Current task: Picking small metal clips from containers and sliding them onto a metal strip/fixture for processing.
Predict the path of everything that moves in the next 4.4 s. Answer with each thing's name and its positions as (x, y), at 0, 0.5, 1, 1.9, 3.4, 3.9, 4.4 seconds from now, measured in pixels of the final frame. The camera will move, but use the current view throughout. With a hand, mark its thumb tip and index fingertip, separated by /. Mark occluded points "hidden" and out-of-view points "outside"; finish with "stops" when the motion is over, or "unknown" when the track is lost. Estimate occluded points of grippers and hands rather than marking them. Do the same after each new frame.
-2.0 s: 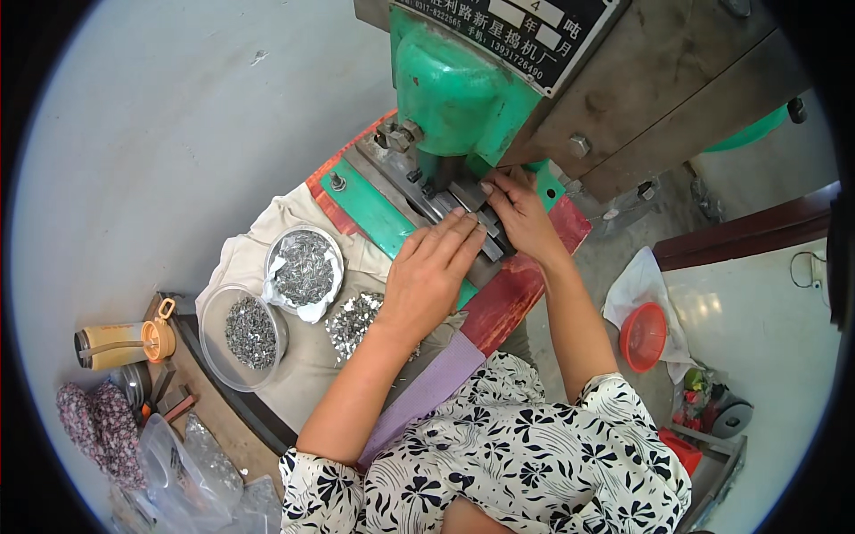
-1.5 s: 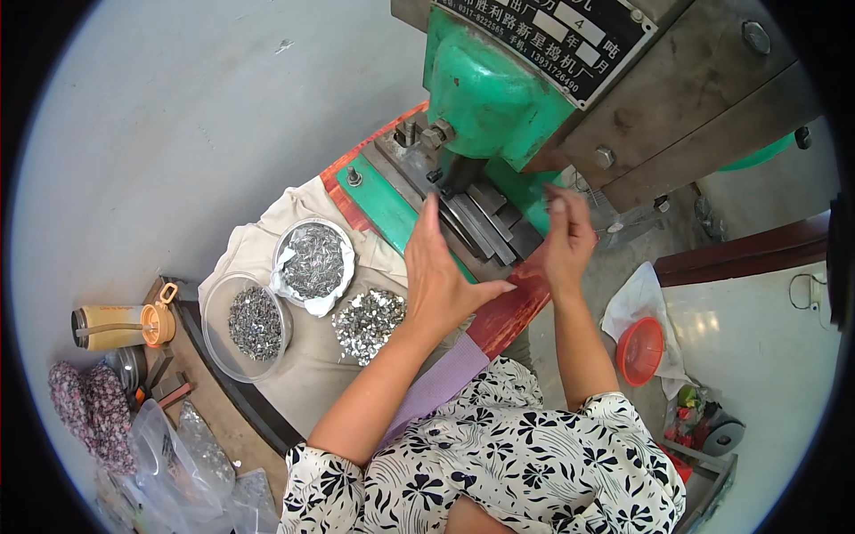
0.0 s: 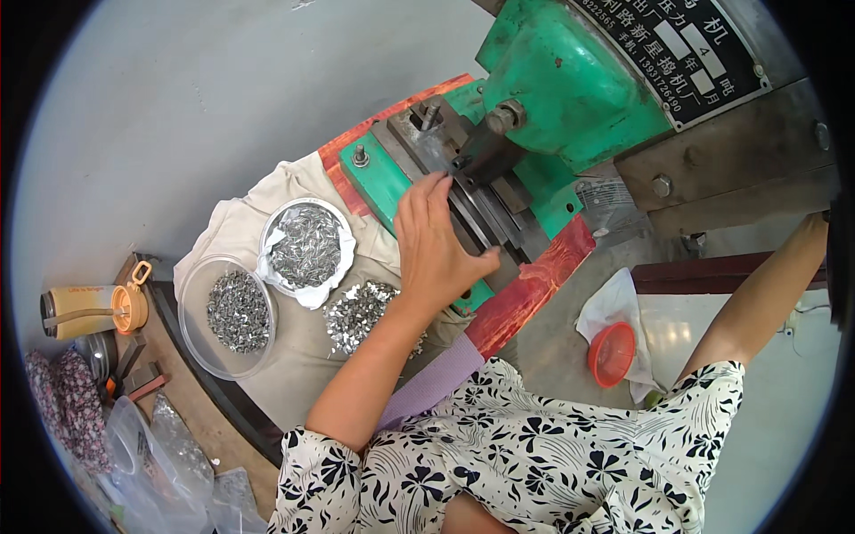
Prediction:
grooved dark metal fixture bar: (470, 214) (471, 203) (476, 203) (487, 201) (505, 212) (517, 205) (509, 220)
left hand: (488, 248)/(448, 174) (476, 220)/(442, 151) (484, 219)/(445, 148) (487, 216)/(452, 143) (505, 257)/(460, 178) (511, 252)/(467, 175) (497, 295)/(488, 259)

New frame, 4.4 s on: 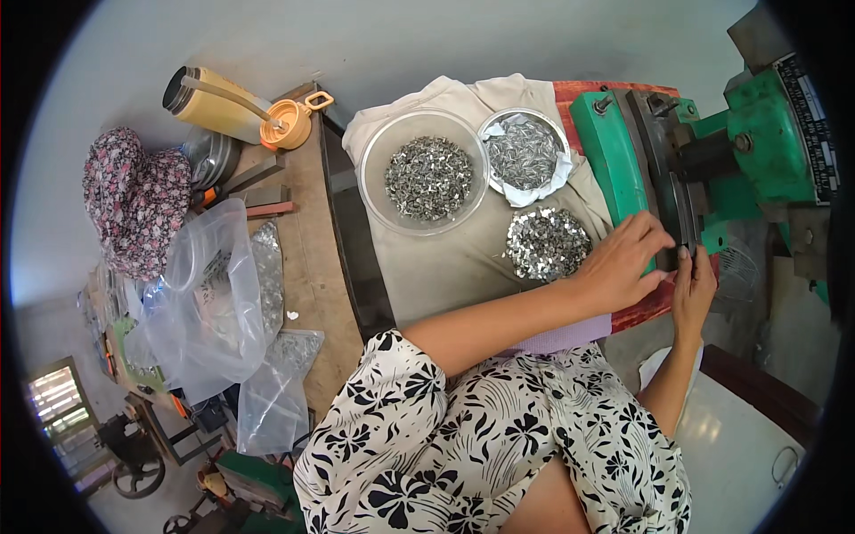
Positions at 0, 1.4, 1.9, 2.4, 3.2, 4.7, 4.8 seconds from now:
grooved dark metal fixture bar: (679, 224) (449, 110) (544, 314) (523, 339) stops
thin flat metal strip: (692, 223) (590, 251) (622, 292) stops
left hand: (656, 277)/(664, 243) (431, 138)/(434, 114) (507, 317)/(513, 307) (482, 347)/(478, 332) (477, 317)/(476, 308) (467, 319)/(470, 311) (468, 318)/(470, 309)
right hand: (682, 252)/(682, 256) (625, 249)/(618, 235) (637, 293)/(639, 289) (560, 322)/(565, 312) (551, 323)/(559, 318) (521, 309)/(519, 299) (525, 313)/(524, 304)

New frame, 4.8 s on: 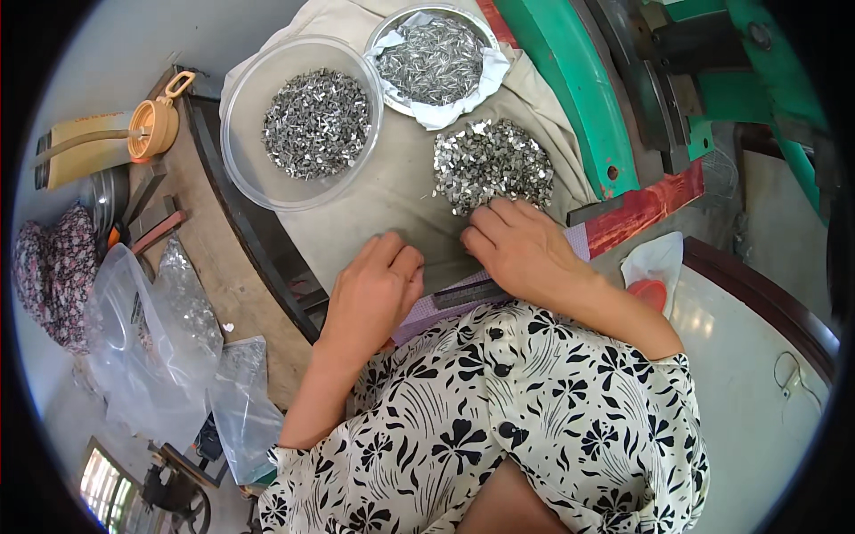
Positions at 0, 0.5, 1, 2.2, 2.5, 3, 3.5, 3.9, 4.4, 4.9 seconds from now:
left hand: (413, 275)/(412, 266) (415, 277)/(413, 265) (438, 302)/(435, 283) (415, 273)/(407, 267) (412, 276)/(406, 270) (439, 238)/(428, 232) (445, 114)/(452, 94) (438, 232)/(460, 196) (409, 263)/(413, 243) (419, 264)/(424, 249)
right hand: (480, 254)/(476, 244) (459, 101)/(462, 83) (500, 289)/(496, 277) (501, 256)/(503, 246) (488, 289)/(488, 281) (494, 292)/(488, 277) (465, 62)/(476, 50) (493, 146)/(472, 122) (505, 301)/(495, 282) (513, 306)/(501, 286)

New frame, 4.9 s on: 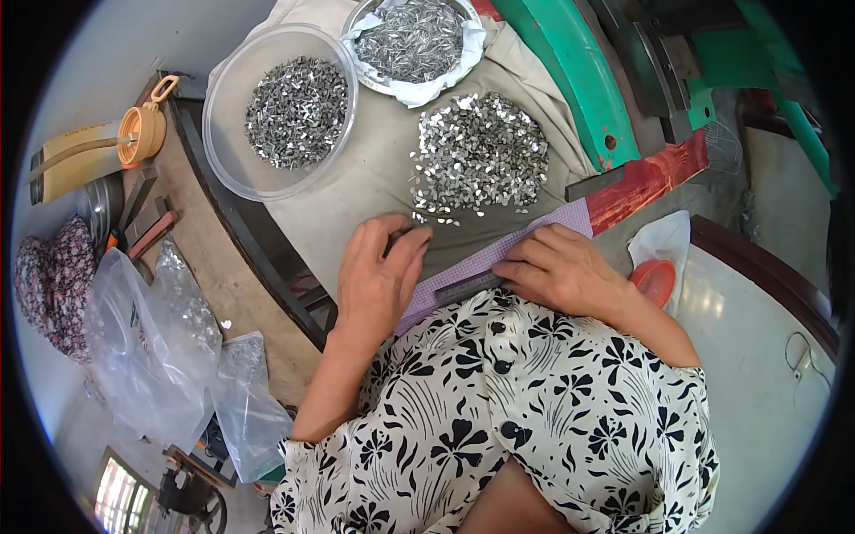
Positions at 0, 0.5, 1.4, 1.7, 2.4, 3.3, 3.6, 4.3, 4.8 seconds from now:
grooved dark metal fixture bar: (476, 284) (482, 264) (482, 264) (472, 269) (471, 268) (475, 268) (471, 268) (461, 269) (478, 263)
left hand: (414, 250)/(418, 234) (410, 254)/(411, 240) (422, 259)/(419, 249) (444, 282)/(442, 270) (455, 288)/(450, 273) (465, 284)/(458, 266) (460, 291)/(448, 270) (456, 291)/(443, 272) (466, 284)/(458, 268)
right hand: (515, 289)/(500, 268) (503, 236)/(482, 226) (470, 235)/(463, 221) (453, 233)/(452, 220) (489, 263)/(480, 249) (460, 229)/(454, 217) (502, 267)/(495, 258) (482, 281)/(479, 271) (509, 273)/(503, 262)

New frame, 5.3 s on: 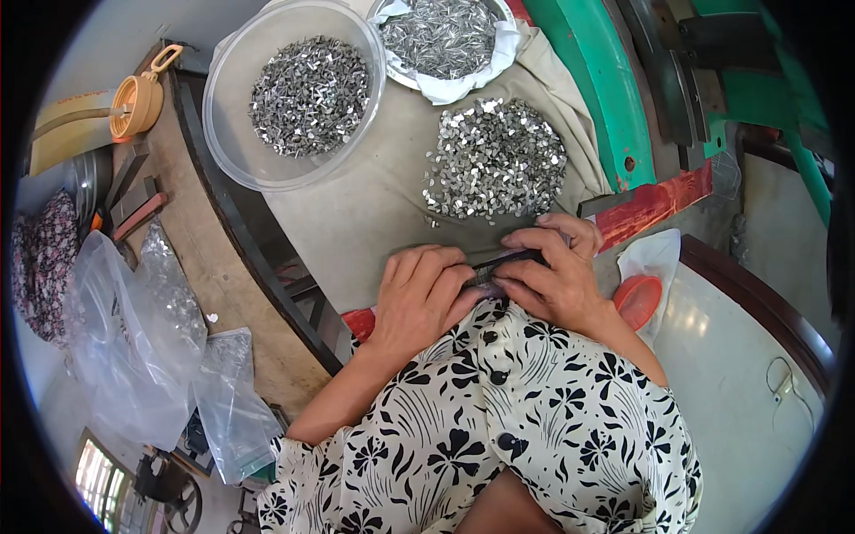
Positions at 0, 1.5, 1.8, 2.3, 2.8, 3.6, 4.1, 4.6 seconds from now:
left hand: (474, 295)/(468, 271) (448, 278)/(446, 266) (427, 242)/(427, 223) (433, 237)/(431, 227) (400, 243)/(398, 229) (407, 262)/(406, 249) (405, 266)/(419, 249) (440, 267)/(437, 257)
right hand: (505, 283)/(504, 271) (452, 231)/(443, 219) (493, 243)/(500, 234) (522, 275)/(523, 261) (498, 286)/(500, 275) (439, 230)/(444, 219) (486, 237)/(477, 232) (536, 260)/(538, 251)

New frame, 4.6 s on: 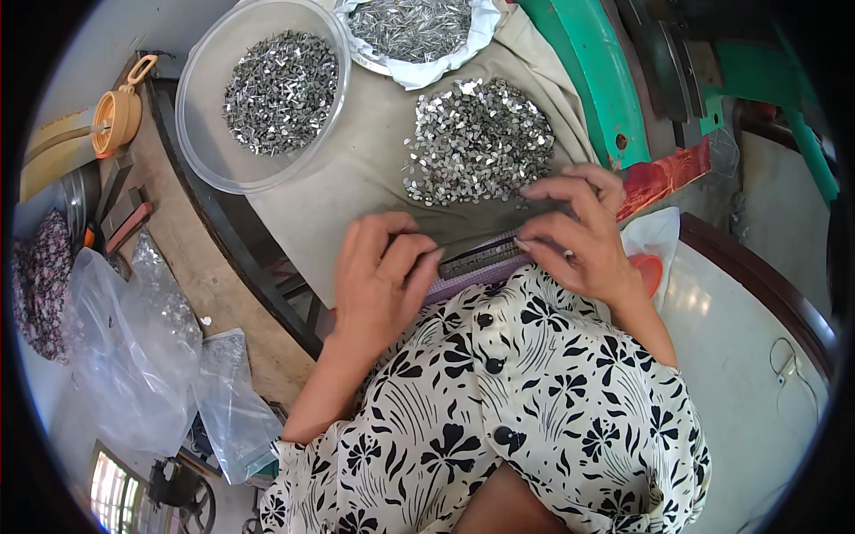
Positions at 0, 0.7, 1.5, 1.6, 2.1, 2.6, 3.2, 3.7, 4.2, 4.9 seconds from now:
grooved dark metal fixture bar: (481, 259) (490, 255) (492, 244) (494, 246) (489, 255) (497, 251) (479, 259) (479, 259) (479, 259) (500, 252)
left hand: (428, 256)/(424, 246) (476, 276)/(469, 250) (476, 274)/(478, 259) (476, 274)/(479, 261) (451, 265)/(455, 253) (473, 275)/(472, 262) (419, 235)/(415, 226) (408, 240)/(407, 227) (404, 241)/(401, 229) (477, 270)/(474, 254)
right hand: (528, 245)/(529, 236) (518, 261)/(518, 250) (511, 261)/(512, 252) (510, 260)/(513, 251) (523, 258)/(526, 246) (516, 245)/(516, 236) (502, 218)/(501, 210) (507, 248)/(515, 241) (504, 215)/(494, 207) (503, 214)/(503, 204)

